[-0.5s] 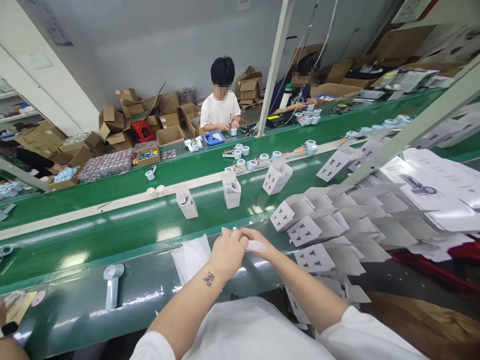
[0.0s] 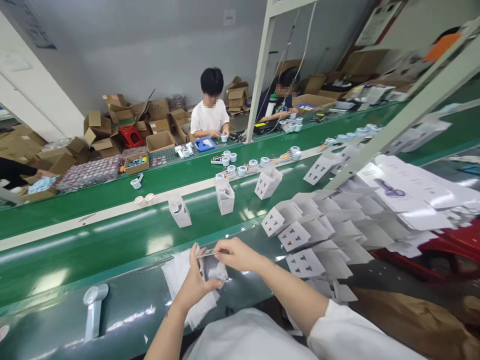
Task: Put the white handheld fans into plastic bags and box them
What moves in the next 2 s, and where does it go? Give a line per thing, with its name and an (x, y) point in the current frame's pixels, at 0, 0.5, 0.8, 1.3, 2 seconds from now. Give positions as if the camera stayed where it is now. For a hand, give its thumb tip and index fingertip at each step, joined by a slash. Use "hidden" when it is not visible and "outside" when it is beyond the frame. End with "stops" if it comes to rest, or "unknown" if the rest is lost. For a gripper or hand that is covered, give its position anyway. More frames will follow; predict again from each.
white fan packaging box: (213, 267) (151, 240) (143, 225) stops
white handheld fan: (94, 309) (94, 309) (94, 309) (97, 307) (221, 272)
left hand: (220, 280)/(200, 246) (134, 235)/(134, 235) (131, 220)/(128, 218) (101, 310)/(90, 321) (186, 307)/(191, 307)
right hand: (217, 254)/(215, 257) (192, 303)/(187, 269) (185, 308)/(177, 281) (180, 288)/(179, 281) (210, 270)/(210, 269)

